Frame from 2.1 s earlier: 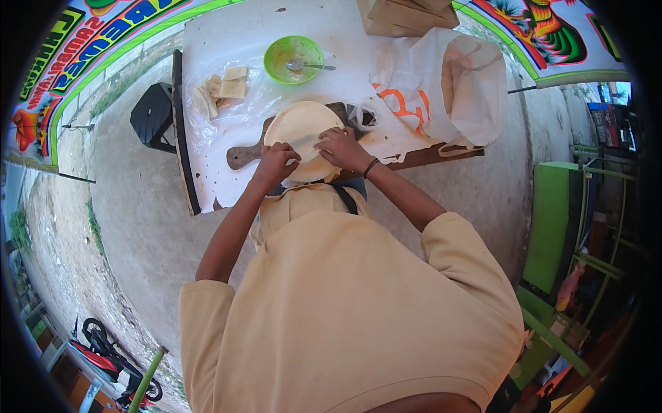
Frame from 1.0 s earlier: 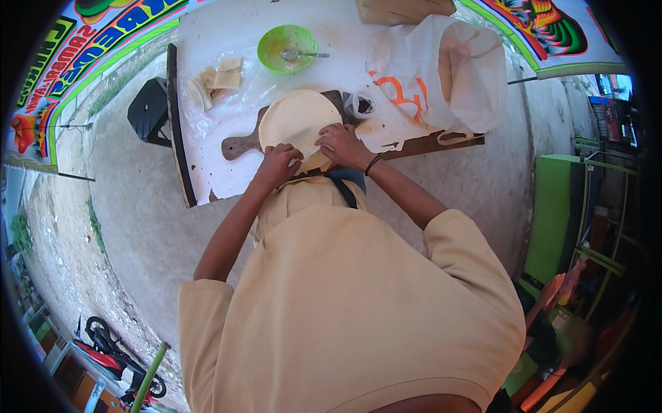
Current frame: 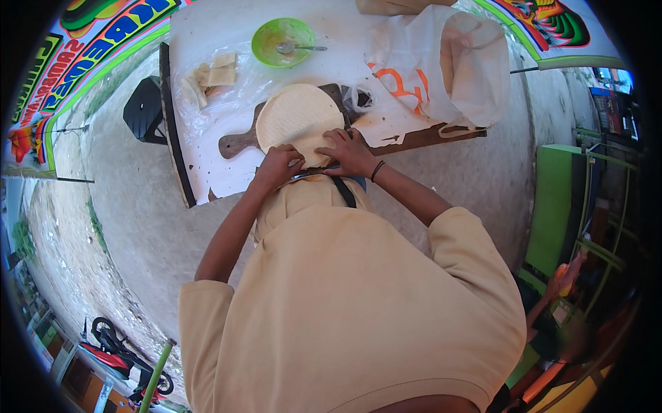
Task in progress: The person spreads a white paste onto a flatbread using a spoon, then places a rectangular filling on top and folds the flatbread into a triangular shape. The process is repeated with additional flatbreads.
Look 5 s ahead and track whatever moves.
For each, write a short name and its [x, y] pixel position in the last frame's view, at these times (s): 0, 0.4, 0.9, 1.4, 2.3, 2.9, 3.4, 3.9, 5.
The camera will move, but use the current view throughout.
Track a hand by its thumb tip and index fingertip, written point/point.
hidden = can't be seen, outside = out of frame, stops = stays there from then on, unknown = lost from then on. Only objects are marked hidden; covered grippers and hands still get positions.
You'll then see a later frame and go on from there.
left hand: [300, 166]/[301, 158] [283, 143]/[284, 133] [289, 157]/[290, 137] [289, 173]/[289, 146] [288, 169]/[287, 155] [284, 152]/[279, 148] [280, 165]/[282, 158] [287, 158]/[282, 145] [287, 154]/[273, 140]
right hand: [328, 168]/[318, 150] [318, 170]/[305, 152] [309, 162]/[305, 133] [317, 166]/[308, 138] [326, 149]/[323, 145] [322, 142]/[319, 132] [338, 142]/[333, 139] [331, 139]/[327, 138] [308, 168]/[302, 147]

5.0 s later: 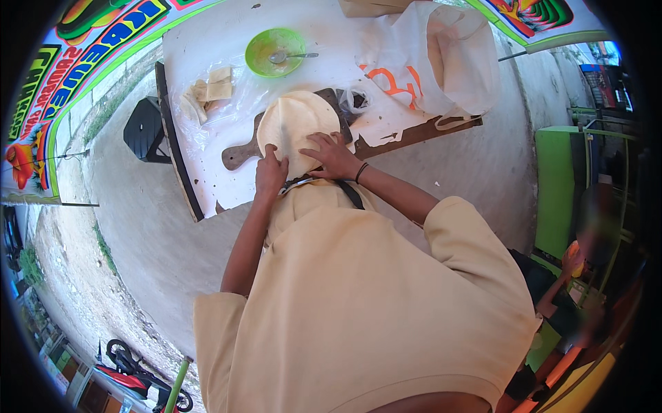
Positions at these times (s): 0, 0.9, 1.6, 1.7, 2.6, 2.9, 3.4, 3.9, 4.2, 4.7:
metal spoon: [292, 56] [292, 56] [292, 56] [289, 53] [300, 54] [316, 107] [303, 59] [294, 50] [290, 54] [295, 48]
left hand: [290, 160]/[274, 149] [304, 174]/[297, 139] [310, 165]/[287, 133] [309, 165]/[288, 134] [304, 162]/[286, 133] [300, 151]/[284, 125] [273, 117]/[270, 111] [290, 124]/[279, 113] stops
right hand: [312, 173]/[303, 152] [320, 152]/[310, 134] [301, 58]/[310, 51] [300, 55]/[306, 53] [327, 56]/[320, 59] [347, 105]/[339, 109] [329, 61]/[323, 64] [309, 54]/[309, 53] [303, 56]/[305, 57] [323, 44]/[318, 49]

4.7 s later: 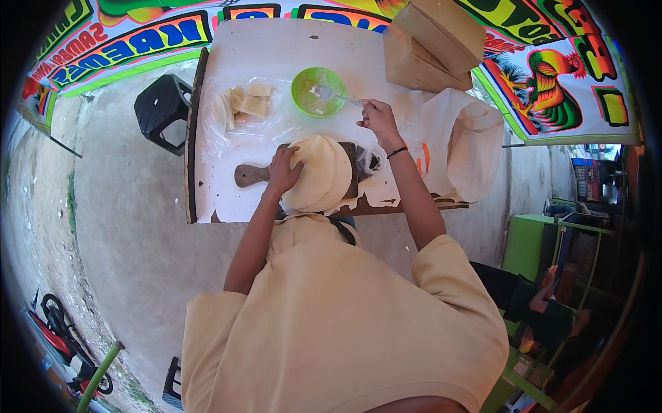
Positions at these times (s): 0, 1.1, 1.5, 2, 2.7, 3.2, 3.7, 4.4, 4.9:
metal spoon: [339, 97] [345, 184] [339, 178] [340, 172] [344, 176] stops
left hand: [302, 163]/[297, 148] [308, 201]/[306, 173] [306, 194]/[298, 165] [295, 185]/[288, 163] [298, 191]/[296, 170] [307, 199]/[298, 170] stops
right hand: [363, 102]/[356, 104] [367, 189]/[362, 189] [363, 186]/[357, 185] [363, 180]/[357, 177] [369, 182]/[363, 180] [362, 190]/[359, 187] [365, 192]/[361, 185] [367, 182]/[365, 181] [364, 180]/[361, 178]

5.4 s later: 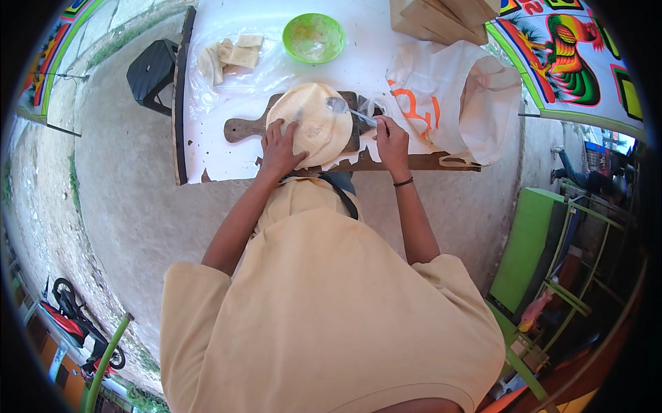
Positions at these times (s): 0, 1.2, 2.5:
metal spoon: [352, 112] [315, 55] [315, 55]
left hand: [305, 154]/[295, 123] [303, 162]/[297, 129] [287, 152]/[290, 144]
right hand: [380, 120]/[375, 118] [335, 124]/[314, 108] [329, 144]/[327, 135]

